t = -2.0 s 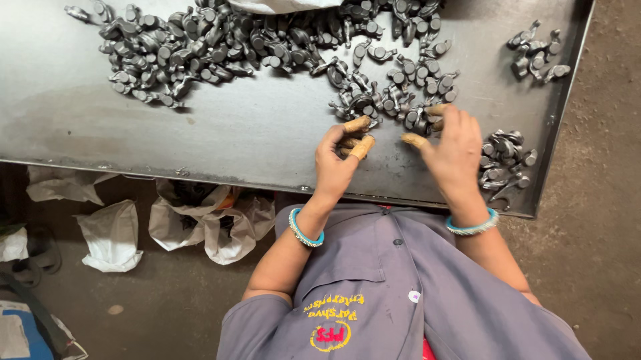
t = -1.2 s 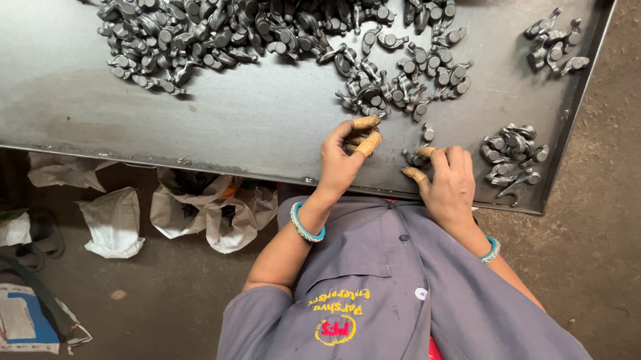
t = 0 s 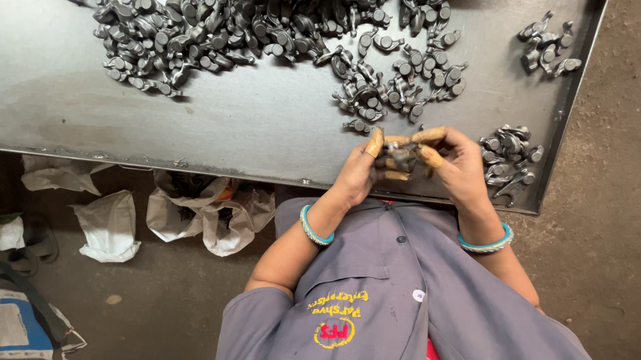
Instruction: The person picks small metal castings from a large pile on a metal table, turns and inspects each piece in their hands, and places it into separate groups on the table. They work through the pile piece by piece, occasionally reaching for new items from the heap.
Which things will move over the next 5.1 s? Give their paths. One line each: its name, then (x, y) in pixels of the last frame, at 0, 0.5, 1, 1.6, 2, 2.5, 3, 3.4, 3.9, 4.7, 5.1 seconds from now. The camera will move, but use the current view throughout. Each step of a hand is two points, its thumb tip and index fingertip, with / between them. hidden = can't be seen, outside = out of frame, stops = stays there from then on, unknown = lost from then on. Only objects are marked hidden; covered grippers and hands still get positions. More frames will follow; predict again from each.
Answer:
grey metal rocker casting: (403, 158) (373, 153) (344, 139) hidden hidden hidden hidden hidden hidden hidden hidden
grey metal rocker casting: (423, 138) (422, 140) (384, 142) (425, 140) (375, 153) (357, 150) (367, 151) hidden hidden hidden hidden
grey metal rocker casting: (417, 111) (417, 111) (417, 111) (417, 111) (417, 111) (424, 127) (439, 137) (440, 135) (554, 116) (540, 121) (540, 121)
grey metal rocker casting: hidden hidden hidden hidden hidden hidden hidden hidden hidden (426, 119) (431, 131)
left hand: (376, 136)/(400, 144) (397, 160)/(389, 137) (368, 134)/(361, 125) (364, 144)/(367, 132) (366, 127)/(390, 143) (349, 124)/(371, 136) (363, 126)/(386, 137) (378, 145)/(383, 136) (342, 131)/(339, 112) (358, 136)/(357, 117) (371, 140)/(377, 131)
right hand: (422, 148)/(421, 138) (421, 129)/(428, 121) (383, 159)/(397, 132) (437, 131)/(424, 126) (404, 136)/(413, 124) (410, 133)/(427, 123) (448, 128)/(444, 116) (448, 132)/(456, 122) (527, 113)/(544, 107) (419, 127)/(439, 106) (440, 130)/(429, 117)

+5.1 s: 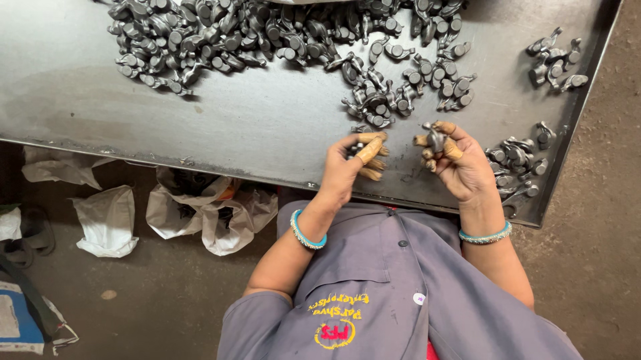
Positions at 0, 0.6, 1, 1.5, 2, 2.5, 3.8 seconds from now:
grey metal rocker casting: (436, 140) (362, 156) (364, 157) hidden hidden hidden hidden
grey metal rocker casting: hidden (413, 133) (448, 137) (379, 169) (370, 168) hidden hidden
grey metal rocker casting: hidden (409, 96) (409, 96) (409, 96) (417, 111) (358, 158) hidden
left hand: (376, 146)/(382, 137) (354, 133)/(373, 141) (360, 133)/(378, 143) (372, 130)/(401, 146) (364, 133)/(389, 136) (355, 130)/(375, 127) (366, 133)/(395, 136)
right hand: (445, 139)/(434, 126) (395, 139)/(408, 125) (462, 127)/(447, 123) (410, 124)/(420, 111) (426, 117)/(433, 109) (395, 120)/(397, 92) (399, 124)/(400, 105)

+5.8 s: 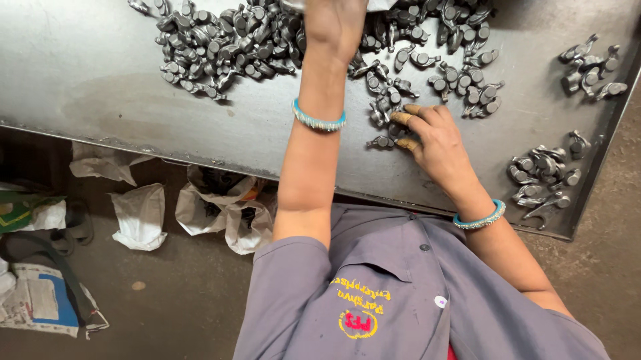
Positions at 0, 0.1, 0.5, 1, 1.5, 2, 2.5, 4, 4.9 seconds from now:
grey metal rocker casting: (398, 130) (403, 131) (429, 148) (444, 163) (367, 160) hidden hidden hidden hidden
grey metal rocker casting: hidden hidden hidden hidden (427, 139) (448, 152) (387, 171) hidden hidden
grey metal rocker casting: hidden hidden hidden hidden hidden hidden hidden (511, 142) (544, 134)
right hand: (403, 142)/(396, 117) (405, 142)/(401, 121) (438, 148)/(456, 133) (449, 162)/(459, 149) (417, 144)/(433, 128) (461, 153)/(464, 131) (422, 149)/(426, 136) (525, 154)/(530, 149) (449, 136)/(454, 128)

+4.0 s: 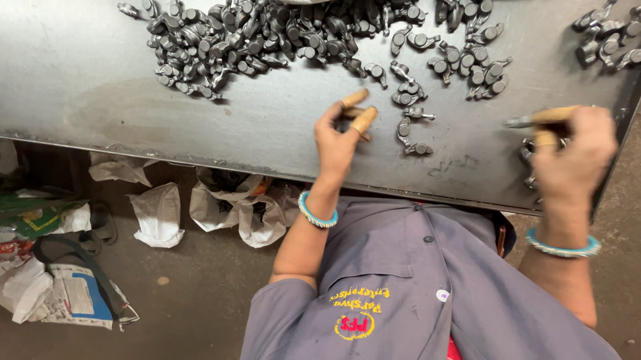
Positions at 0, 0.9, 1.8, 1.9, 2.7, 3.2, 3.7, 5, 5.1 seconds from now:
grey metal rocker casting: (523, 122) (557, 111) stops
grey metal rocker casting: hidden (449, 120) (385, 158) (388, 160) hidden hidden hidden hidden hidden
grey metal rocker casting: (418, 149) (418, 149) (448, 140) (446, 141) (390, 158) hidden hidden hidden hidden
grey metal rocker casting: hidden hidden (429, 106) (429, 106) (456, 102) (399, 147) hidden hidden hidden
grey metal rocker casting: hidden hidden (433, 86) (433, 86) (433, 86) (433, 86) (446, 100) (378, 144) (380, 144)
grey metal rocker casting: hidden hidden (409, 99) (409, 99) (409, 99) (409, 99) (409, 99) (436, 96) (455, 101)
left hand: (372, 113)/(364, 89) (393, 120)/(383, 90) (382, 122)/(404, 131) (388, 124)/(410, 132) (394, 130)/(408, 131) (392, 122)/(419, 128) (384, 131)/(382, 111) (365, 122)/(396, 126) (370, 123)/(400, 126)
right hand: (539, 133)/(544, 128) (456, 119)/(461, 110) (455, 151)/(460, 131) (454, 151)/(458, 133) (470, 109)/(469, 96) (437, 114)/(440, 100) (456, 96)/(456, 83) (432, 100)/(446, 81) (459, 96)/(460, 85)

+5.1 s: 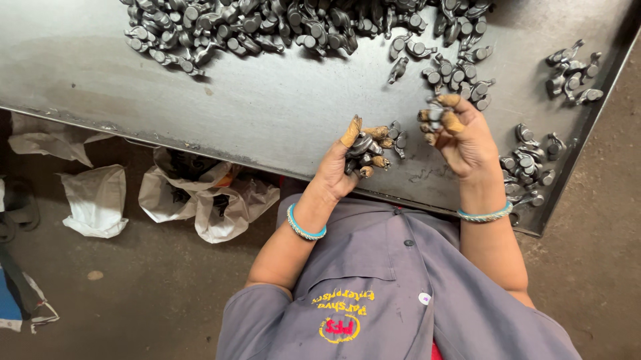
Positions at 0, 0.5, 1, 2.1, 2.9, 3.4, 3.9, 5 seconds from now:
grey metal rocker casting: (435, 114) (406, 139) (342, 132) hidden hidden hidden hidden hidden
grey metal rocker casting: (394, 130) (392, 132) (390, 135) (378, 152) (374, 160) hidden hidden hidden
grey metal rocker casting: (401, 144) (401, 144) (401, 144) (401, 144) (422, 163) (400, 158) hidden hidden
left hand: (354, 125)/(381, 132) (365, 126)/(393, 131) (325, 114)/(357, 111) (362, 124)/(393, 128) (366, 131)/(382, 135) (388, 141)/(407, 144) outside (406, 163)/(406, 147)
right hand: (440, 110)/(440, 99) (428, 133)/(424, 122) (385, 147)/(392, 130) (419, 149)/(419, 133) (431, 157)/(437, 144) (419, 134)/(426, 125) (411, 92)/(417, 75) (439, 151)/(439, 138)

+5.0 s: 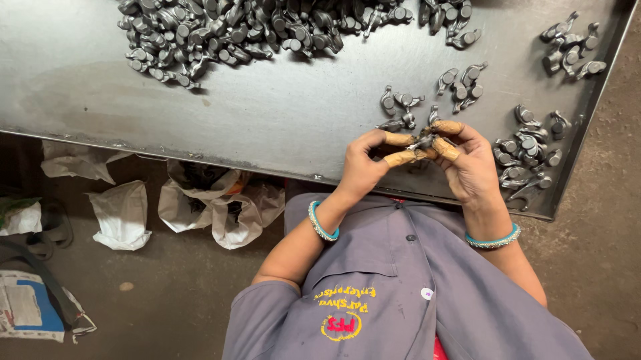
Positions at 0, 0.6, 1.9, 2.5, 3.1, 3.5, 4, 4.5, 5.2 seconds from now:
grey metal rocker casting: (423, 142) (379, 163) hidden hidden hidden hidden hidden hidden hidden
grey metal rocker casting: (433, 116) (435, 120) (377, 162) hidden hidden hidden hidden hidden hidden
grey metal rocker casting: hidden hidden (445, 86) (435, 140) (386, 163) hidden hidden hidden hidden
grey metal rocker casting: hidden hidden hidden (456, 114) (451, 120) (454, 128) (391, 161) (388, 161) hidden
grey metal rocker casting: hidden hidden hidden (465, 96) (465, 96) (465, 96) (466, 106) (467, 115) (396, 154)
left hand: (407, 155)/(406, 139) (383, 132)/(401, 144) (387, 136)/(399, 145) (428, 165)/(416, 143) (387, 134)/(405, 153) (380, 132)/(398, 150) (387, 127)/(413, 145) (384, 129)/(409, 145) (382, 131)/(412, 139)
right hand: (441, 141)/(440, 127) (421, 144)/(440, 124) (449, 102)/(455, 83) (450, 137)/(461, 125) (438, 141)/(456, 127) (452, 121)/(465, 100) (443, 123)/(453, 100) (474, 114)/(486, 101) (441, 103)/(454, 82)

